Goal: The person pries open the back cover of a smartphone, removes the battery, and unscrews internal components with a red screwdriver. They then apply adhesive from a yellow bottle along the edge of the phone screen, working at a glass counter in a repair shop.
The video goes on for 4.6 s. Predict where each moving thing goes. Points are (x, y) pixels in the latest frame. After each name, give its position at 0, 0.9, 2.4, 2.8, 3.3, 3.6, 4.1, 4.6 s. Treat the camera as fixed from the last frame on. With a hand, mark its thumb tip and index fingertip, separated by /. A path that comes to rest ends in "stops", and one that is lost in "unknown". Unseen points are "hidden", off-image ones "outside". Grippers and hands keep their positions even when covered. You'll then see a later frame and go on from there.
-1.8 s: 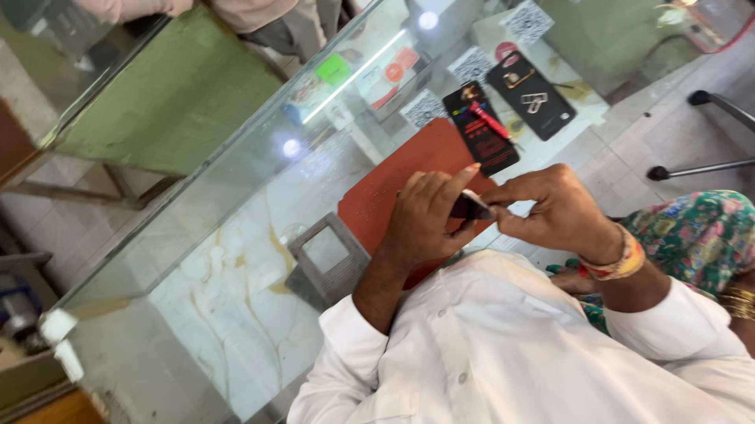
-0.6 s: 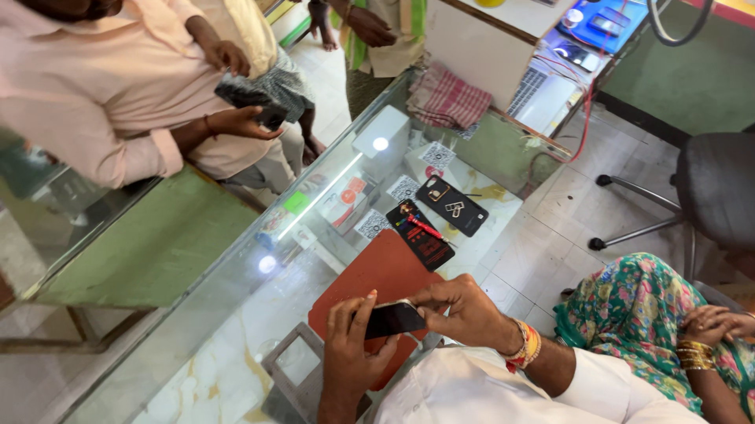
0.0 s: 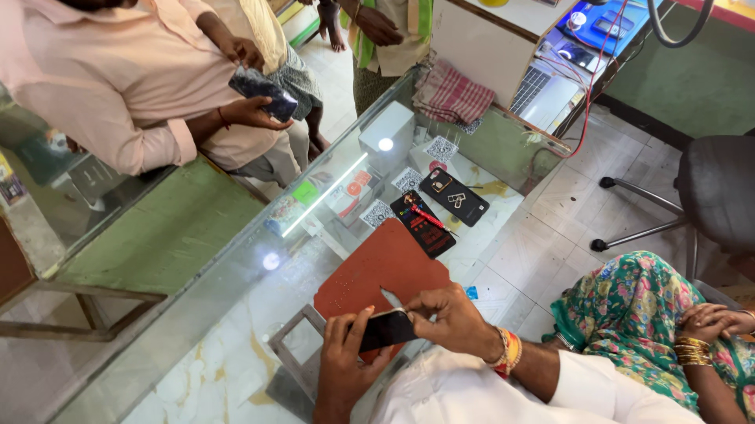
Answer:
smartphone with black screen: (383, 330) (373, 321) (396, 329) (398, 329) (395, 328) (382, 312) stops
left hand: (386, 343)/(368, 308) (366, 340)/(353, 312) (374, 330)/(383, 310) (380, 324)/(384, 307) (380, 328)/(380, 307) (385, 325)/(356, 294) (382, 321)/(355, 300) (389, 322)/(358, 299)
right hand: (410, 317)/(405, 313) (401, 297)/(392, 295) (435, 324)/(425, 324) (433, 317)/(426, 318) (431, 314)/(418, 316) (409, 295)/(401, 297) (404, 295)/(393, 293) (398, 294)/(395, 292)

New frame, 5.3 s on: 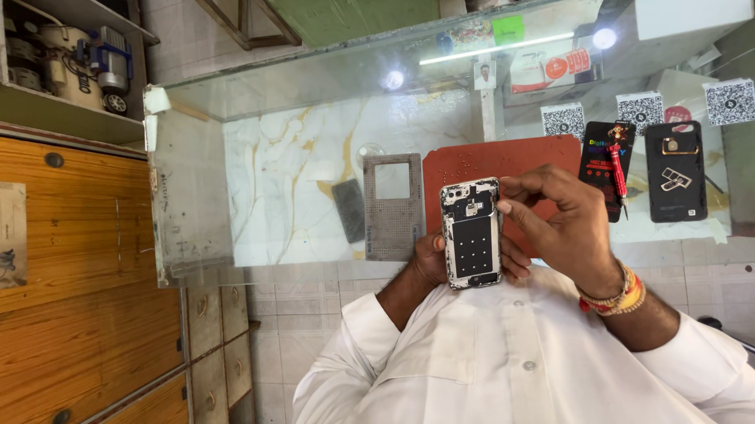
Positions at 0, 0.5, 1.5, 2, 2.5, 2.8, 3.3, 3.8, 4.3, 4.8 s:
smartphone with black screen: (471, 233) (469, 230) (475, 234) (475, 236) (474, 234) (473, 236) (474, 234) (473, 235) (463, 188) (472, 179)
silver phone inner back frame: (471, 233) (469, 230) (475, 234) (475, 236) (474, 234) (473, 236) (474, 234) (473, 235) (463, 188) (475, 176)
left hand: (438, 240)/(513, 243) (434, 227)/(505, 221) (447, 216)/(505, 232) (448, 214)/(504, 240) (442, 211)/(512, 218) (439, 211)/(511, 218) (442, 210)/(513, 216) (441, 210)/(513, 216) (442, 176)/(465, 160) (466, 171)/(456, 157)
right hand: (503, 204)/(507, 181) (502, 201)/(505, 180) (507, 189)/(510, 184) (511, 191)/(511, 187) (510, 188)/(506, 182) (510, 191)/(503, 185) (510, 189)/(503, 184) (510, 191)/(503, 186) (504, 231)/(504, 203) (508, 222)/(512, 197)

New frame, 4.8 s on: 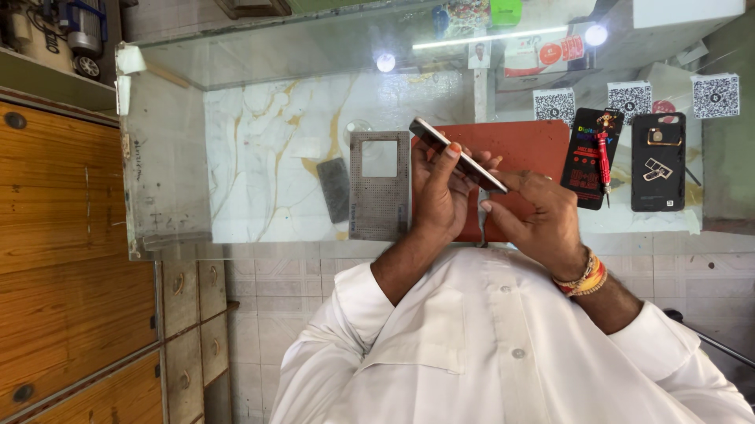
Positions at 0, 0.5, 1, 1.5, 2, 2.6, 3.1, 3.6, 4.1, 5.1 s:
smartphone with black screen: (460, 157) (526, 196) (519, 207) (518, 210) (508, 208) (504, 209) (503, 209) (502, 210) (497, 210) (500, 218)
left hand: (455, 148)/(444, 135) (472, 181)/(485, 175) (503, 206)/(510, 200) (500, 226)/(512, 197) (494, 202)/(497, 166) (481, 203)/(490, 178) (484, 211)/(492, 190) (480, 213)/(487, 198) (468, 204)/(475, 185) (466, 226)/(473, 208)
right hand: (493, 201)/(498, 176) (571, 159)/(559, 155) (557, 162)/(543, 158) (551, 159)/(532, 162) (499, 201)/(518, 141) (471, 222)/(511, 146) (473, 225)/(510, 148) (470, 227)/(507, 151) (468, 228)/(500, 155) (470, 237)/(506, 169)

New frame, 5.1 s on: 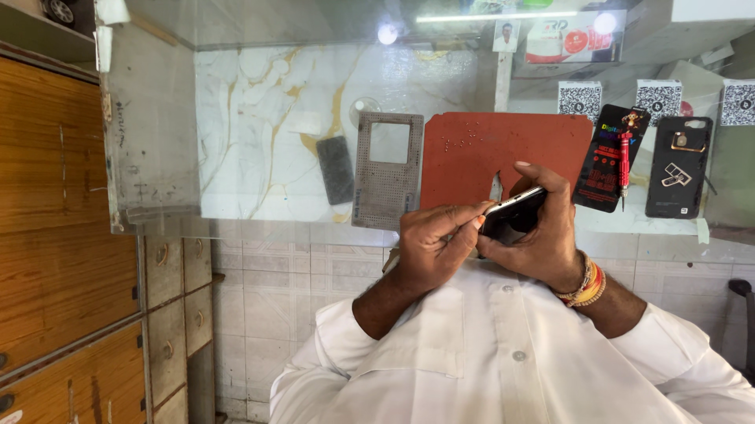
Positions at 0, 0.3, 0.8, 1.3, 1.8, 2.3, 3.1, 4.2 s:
smartphone with black screen: (513, 214) (511, 220) (470, 255) (518, 197) (519, 172) (501, 181) (503, 187) (488, 209)
left hand: (477, 221)/(486, 201) (473, 225)/(483, 211) (473, 228)/(481, 218) (486, 209)/(491, 185) (437, 186)/(447, 171) (472, 183)/(455, 136) (522, 210)/(496, 123) (458, 168)/(516, 176)
right hand: (477, 231)/(525, 163) (477, 236)/(525, 170) (467, 262)/(483, 219) (497, 197)/(539, 171) (565, 171)/(574, 160) (522, 207)/(549, 209) (545, 190)/(537, 176) (505, 140)/(510, 150)

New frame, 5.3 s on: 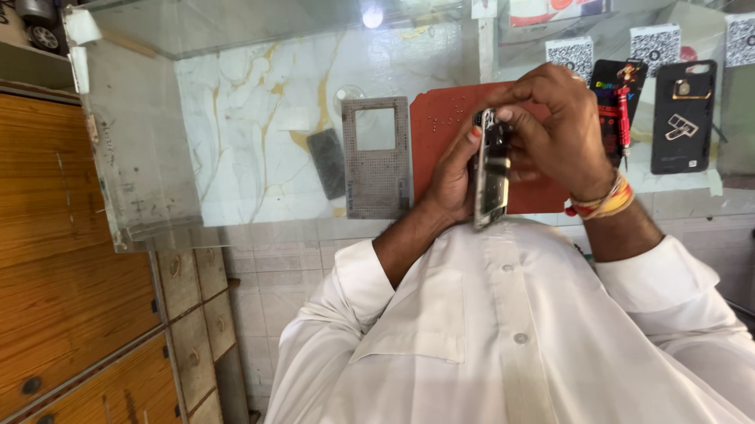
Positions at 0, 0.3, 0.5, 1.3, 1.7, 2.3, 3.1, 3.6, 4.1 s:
smartphone with black screen: (487, 168) (498, 129) (507, 121) (503, 126) (500, 125) (504, 127) (482, 133) (481, 136) (478, 140)
silver phone inner back frame: (492, 168) (507, 129) (514, 116) (505, 120) (499, 117) (503, 119) (478, 132) (482, 134) (477, 138)
left hand: (470, 130)/(507, 107) (501, 94)/(491, 56) (505, 94)/(490, 62) (474, 90)/(466, 79) (460, 88)/(464, 88) (465, 91)/(466, 89) (433, 99)/(471, 58) (441, 114)/(478, 59) (434, 107)/(473, 62)
right hand: (503, 111)/(512, 99) (538, 150)/(533, 132) (542, 171)/(535, 152) (555, 173)/(550, 156) (557, 171)/(558, 160) (556, 170)/(563, 164) (543, 178)/(545, 156) (530, 174)/(522, 164) (525, 177)/(526, 167)

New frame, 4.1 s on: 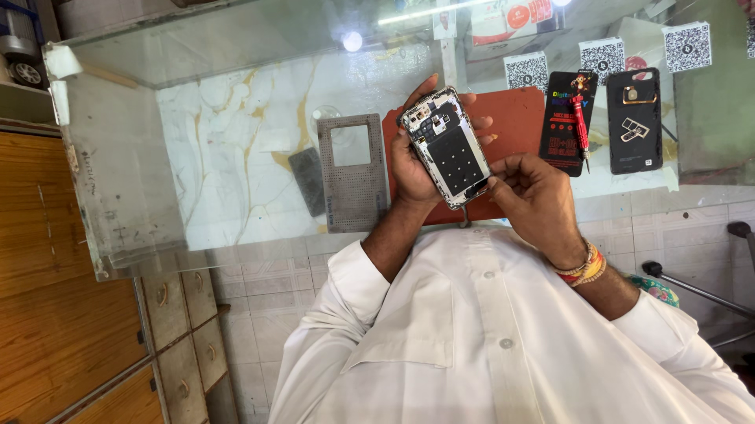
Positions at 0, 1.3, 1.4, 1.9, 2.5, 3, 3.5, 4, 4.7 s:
smartphone with black screen: (445, 148) (346, 170) (334, 185) (374, 202) (452, 190) (461, 182) (467, 190) (462, 190) (468, 184)
silver phone inner back frame: (446, 147) (500, 110) (497, 113) (487, 126) (484, 123) (486, 114) (492, 120) (494, 122) (488, 116)
left hand: (401, 120)/(434, 77) (291, 167)/(302, 111) (279, 180)/(291, 126) (326, 171)/(371, 135) (432, 138)/(476, 132) (435, 134)/(476, 121) (448, 139)/(478, 129) (439, 139)/(481, 130) (448, 136)/(481, 125)
right hand: (492, 180)/(492, 171) (535, 154)/(538, 153) (519, 160)/(518, 157) (550, 159)/(553, 154) (520, 161)/(511, 160) (521, 164)/(504, 156) (526, 147)/(522, 137) (558, 130)/(563, 125) (525, 162)/(505, 158)

